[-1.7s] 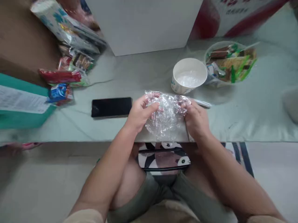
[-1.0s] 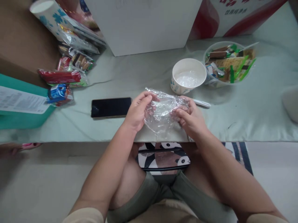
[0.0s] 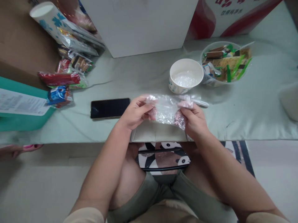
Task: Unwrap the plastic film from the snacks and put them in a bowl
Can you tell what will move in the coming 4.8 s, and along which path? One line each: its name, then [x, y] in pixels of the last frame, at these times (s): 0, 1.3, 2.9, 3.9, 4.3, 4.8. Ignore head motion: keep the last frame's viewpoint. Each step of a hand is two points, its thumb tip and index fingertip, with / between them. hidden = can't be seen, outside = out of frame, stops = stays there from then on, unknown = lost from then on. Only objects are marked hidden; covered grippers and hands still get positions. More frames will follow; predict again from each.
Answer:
clear plastic film: [167, 110] [174, 109] hidden [183, 78] stops
clear plastic film: [61, 78] [61, 78] [61, 78] [61, 78] [61, 84] [112, 84]
bundle of red, green and brown snack sticks: [61, 79] [61, 79] [61, 79] [61, 79] [61, 84] [111, 90]
left hand: [156, 106]/[155, 103] [173, 111]/[173, 105] [138, 94]/[143, 101] [74, 99]/[73, 104] [75, 101]/[75, 106] [108, 80]/[113, 84]
right hand: [178, 108]/[178, 107] [172, 113]/[175, 115] [172, 74]/[175, 77] [77, 89]/[71, 80] [83, 91]/[75, 84] [133, 104]/[131, 98]

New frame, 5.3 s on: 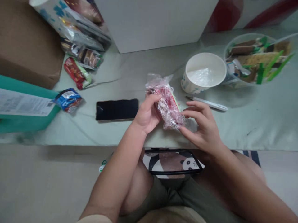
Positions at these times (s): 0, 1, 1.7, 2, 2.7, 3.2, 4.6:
clear plastic film: [164, 102] [176, 111] [183, 108] [184, 105] [168, 93] [168, 94] [148, 84]
bundle of red, green and brown snack sticks: [166, 105] [176, 113] [183, 111] [184, 109] [168, 95] [167, 97] [150, 84]
white utility knife: [210, 104] [210, 104] [210, 104] [210, 104] [205, 102] [198, 112] [181, 116]
left hand: [164, 93]/[166, 92] [173, 106]/[177, 105] [177, 117]/[181, 114] [181, 114]/[178, 99] [167, 99]/[163, 93] [165, 101]/[164, 95] [148, 88]/[140, 83]
right hand: [179, 125]/[179, 114] [179, 120]/[179, 123] [182, 116]/[181, 99] [185, 111]/[182, 103] [204, 107]/[206, 102] [195, 119]/[197, 120] [181, 120]/[187, 131]

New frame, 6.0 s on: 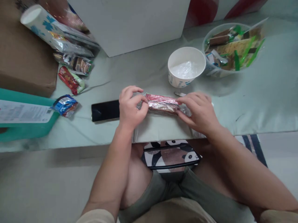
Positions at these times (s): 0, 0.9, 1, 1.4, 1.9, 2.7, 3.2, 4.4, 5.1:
clear plastic film: [161, 103] [154, 100] [154, 98] [155, 106] [154, 105] [144, 96] [144, 102] [145, 102] [154, 101]
bundle of red, green and brown snack sticks: [161, 103] [157, 109] [158, 109] [161, 115] [159, 113] [155, 114] [160, 118] [166, 123] [215, 93]
left hand: [143, 103]/[146, 103] [132, 78]/[134, 80] [129, 75]/[132, 78] [129, 75]/[130, 79] [133, 93]/[122, 90] [139, 101]/[137, 97] [145, 103]/[144, 108] [136, 116]/[150, 112] [132, 108]/[141, 107]
right hand: [178, 109]/[176, 105] [165, 112]/[160, 110] [168, 114]/[161, 114] [163, 133]/[164, 133] [157, 132]/[148, 128] [157, 121]/[150, 106] [161, 123]/[155, 108] [160, 123]/[157, 117] [218, 83]/[201, 83]

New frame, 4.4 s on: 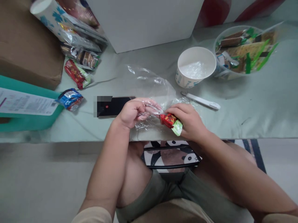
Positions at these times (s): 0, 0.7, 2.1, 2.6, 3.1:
clear plastic film: [154, 99] [162, 98] [180, 109] stops
bundle of red, green and brown snack sticks: [172, 122] [237, 90] [291, 17] outside outside
left hand: [144, 112]/[157, 110] [140, 104]/[149, 104] [157, 104]/[165, 102] stops
right hand: [166, 121]/[164, 115] [230, 83]/[212, 83] [248, 40]/[265, 22] unknown

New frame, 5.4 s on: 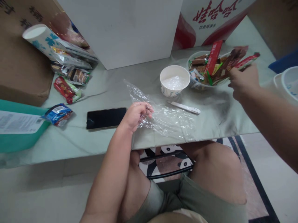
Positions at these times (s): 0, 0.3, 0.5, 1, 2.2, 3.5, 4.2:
clear plastic film: [162, 115] [162, 115] [162, 116] [138, 113] [135, 122] [147, 112] [145, 124]
left hand: [146, 114]/[152, 112] [146, 114]/[153, 112] [146, 115]/[153, 113] [123, 122]/[132, 114] [90, 125]/[86, 120] [114, 120]/[114, 122] [112, 116]/[113, 120]

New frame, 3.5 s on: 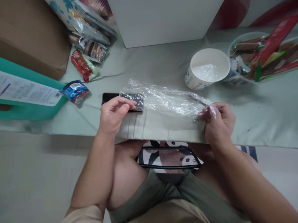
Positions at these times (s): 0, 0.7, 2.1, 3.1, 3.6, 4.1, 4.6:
clear plastic film: [168, 102] [162, 114] [164, 113] [168, 121] [182, 133] [171, 120] [175, 116]
left hand: [132, 105]/[132, 107] [128, 100]/[129, 104] [131, 103]/[130, 100] [119, 100]/[121, 103] [161, 139]/[174, 124] [157, 126]/[158, 126] [161, 121]/[161, 127]
right hand: [210, 105]/[206, 109] [196, 107]/[197, 111] [155, 136]/[154, 117] [153, 142]/[148, 140] [197, 146]/[196, 148] [181, 137]/[180, 134] [191, 118]/[192, 112]

